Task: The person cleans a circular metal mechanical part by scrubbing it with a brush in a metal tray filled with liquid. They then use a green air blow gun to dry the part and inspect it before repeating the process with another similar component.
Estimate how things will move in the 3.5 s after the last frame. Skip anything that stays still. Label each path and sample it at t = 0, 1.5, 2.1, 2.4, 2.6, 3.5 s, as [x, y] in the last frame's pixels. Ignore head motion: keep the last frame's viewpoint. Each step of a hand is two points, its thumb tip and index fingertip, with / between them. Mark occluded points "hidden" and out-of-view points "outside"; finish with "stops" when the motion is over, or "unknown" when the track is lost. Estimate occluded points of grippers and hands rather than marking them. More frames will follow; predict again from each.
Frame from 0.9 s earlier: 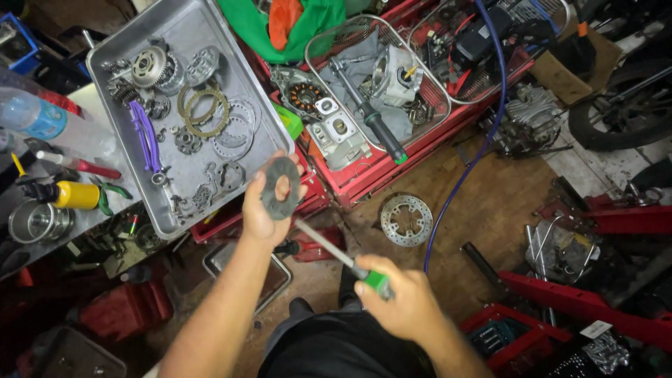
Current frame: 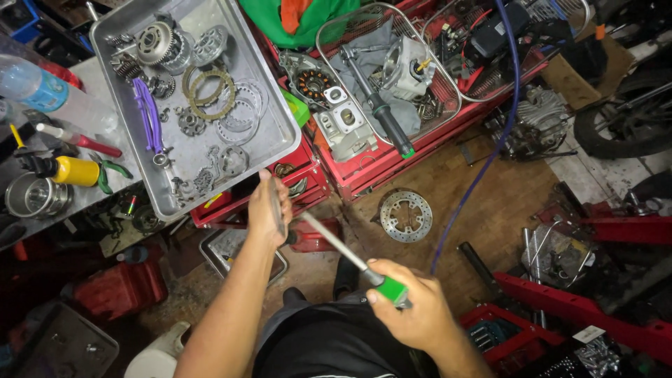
flat metal ring plate: [277, 206] [295, 214] [272, 210] [264, 212] [268, 213] [296, 209]
green air blow gun: [386, 287] [368, 290] [370, 274] [366, 265] [359, 261] [386, 257]
left hand: [267, 172]/[284, 186] [262, 191]/[281, 198] [266, 195]/[273, 193] [249, 191]/[286, 187] [238, 196]/[287, 185] [279, 190]/[286, 197]
right hand: [370, 294]/[372, 266] [362, 299]/[358, 272] [358, 284]/[356, 259] [356, 273]/[353, 250] [350, 274]/[347, 249] [376, 267]/[370, 245]

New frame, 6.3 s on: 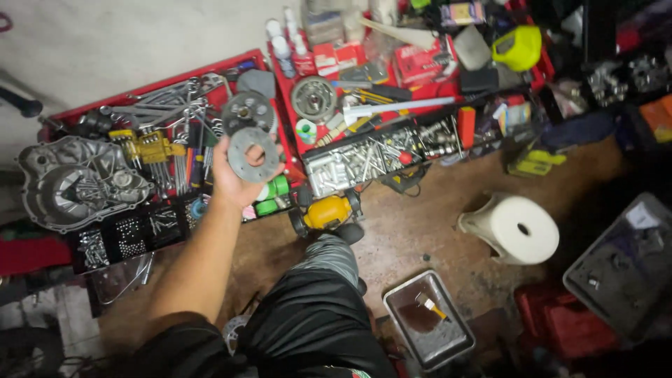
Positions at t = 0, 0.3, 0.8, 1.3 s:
flat metal ring plate: [253, 154] [230, 121] [252, 115] [245, 110]
left hand: [226, 134]/[255, 133] [220, 103]/[229, 102] [270, 134]/[244, 91] [281, 127]/[283, 127]

